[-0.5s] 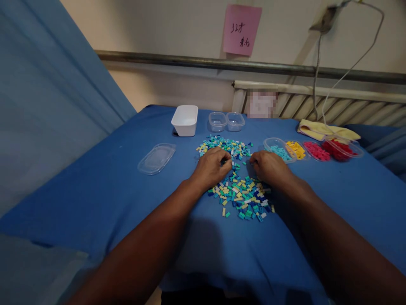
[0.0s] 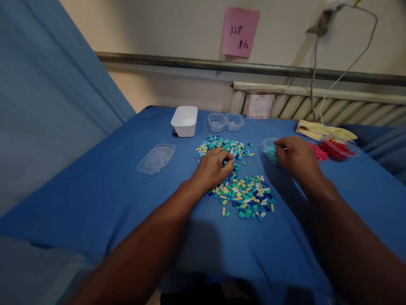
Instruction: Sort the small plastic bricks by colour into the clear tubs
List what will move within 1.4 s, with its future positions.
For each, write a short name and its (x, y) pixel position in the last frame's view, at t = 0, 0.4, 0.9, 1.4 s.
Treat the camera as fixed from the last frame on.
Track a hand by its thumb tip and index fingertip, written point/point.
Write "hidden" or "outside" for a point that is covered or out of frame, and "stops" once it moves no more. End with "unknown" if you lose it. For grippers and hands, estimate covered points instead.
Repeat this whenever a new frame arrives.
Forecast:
small light blue brick: hidden (237, 156) (283, 140) hidden
left hand: (231, 162)/(232, 164) (244, 156)/(240, 158) (240, 150)/(236, 152) (193, 292)/(202, 282)
right hand: (277, 146)/(271, 144) (240, 163)/(231, 156) (284, 143)/(280, 139) (238, 166)/(228, 162)

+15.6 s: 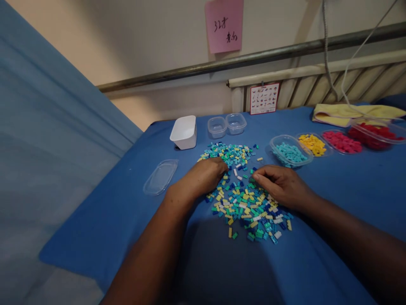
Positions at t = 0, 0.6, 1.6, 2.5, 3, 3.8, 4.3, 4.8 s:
pile of mixed small plastic bricks: (229, 153) (229, 153) (229, 153) (229, 153) (229, 153) (238, 151) (231, 151) (242, 156)
small light blue brick: hidden hidden hidden (239, 172) (288, 136) hidden hidden hidden
left hand: (220, 174)/(225, 178) (220, 176)/(226, 181) (283, 144)/(297, 144) (235, 179)/(238, 178) (285, 140)/(288, 136) (237, 156)/(231, 143) (257, 167)/(255, 148) (234, 167)/(227, 152)
right hand: (255, 177)/(254, 183) (255, 177)/(254, 184) (253, 176)/(257, 185) (254, 172)/(257, 182) (255, 172)/(265, 185) (253, 172)/(256, 182) (261, 166)/(257, 172) (260, 168)/(260, 179)

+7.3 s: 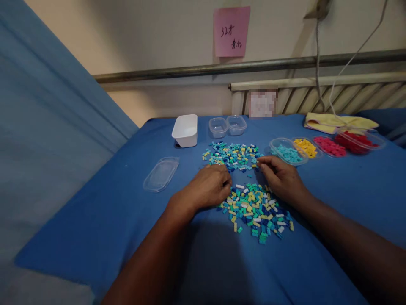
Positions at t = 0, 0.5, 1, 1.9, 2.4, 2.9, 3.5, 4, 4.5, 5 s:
small light blue brick: hidden hidden hidden (245, 172) (245, 172) (283, 147) hidden hidden hidden hidden
left hand: (227, 186)/(229, 190) (229, 192)/(232, 192) (231, 171)/(236, 167) (234, 173)/(237, 172) (236, 174)/(238, 174) (236, 172)/(237, 171) (244, 169)/(246, 167) (249, 184)/(248, 177) (245, 180)/(251, 175) (238, 185)/(255, 177)
right hand: (262, 165)/(256, 161) (251, 169)/(244, 165) (250, 170)/(246, 169) (251, 175)/(248, 177) (254, 177)/(249, 177) (287, 148)/(284, 148) (263, 154)/(258, 155) (270, 156)/(257, 153) (268, 164)/(253, 158) (267, 172)/(255, 175)

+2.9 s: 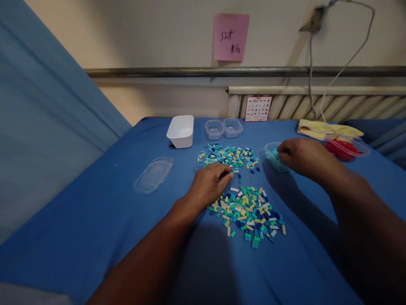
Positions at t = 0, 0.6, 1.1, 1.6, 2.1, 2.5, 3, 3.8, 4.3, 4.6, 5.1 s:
small light blue brick: hidden hidden hidden hidden hidden hidden hidden hidden (248, 170) (248, 175) (280, 152)
left hand: (231, 175)/(232, 174) (239, 172)/(242, 170) (244, 188)/(243, 180) (240, 184)/(246, 179) (232, 189)/(250, 181) (223, 170)/(232, 165) (224, 172)/(233, 165) (223, 171)/(230, 164) (223, 171)/(230, 164) (223, 171)/(230, 164) (214, 164)/(219, 159)
right hand: (281, 153)/(278, 153) (259, 158)/(254, 159) (265, 161)/(252, 157) (263, 168)/(248, 162) (262, 176)/(250, 178) (260, 165)/(247, 160) (250, 172)/(240, 171) (255, 171)/(245, 162) (256, 173)/(250, 172) (254, 176)/(248, 176) (285, 154)/(280, 152)

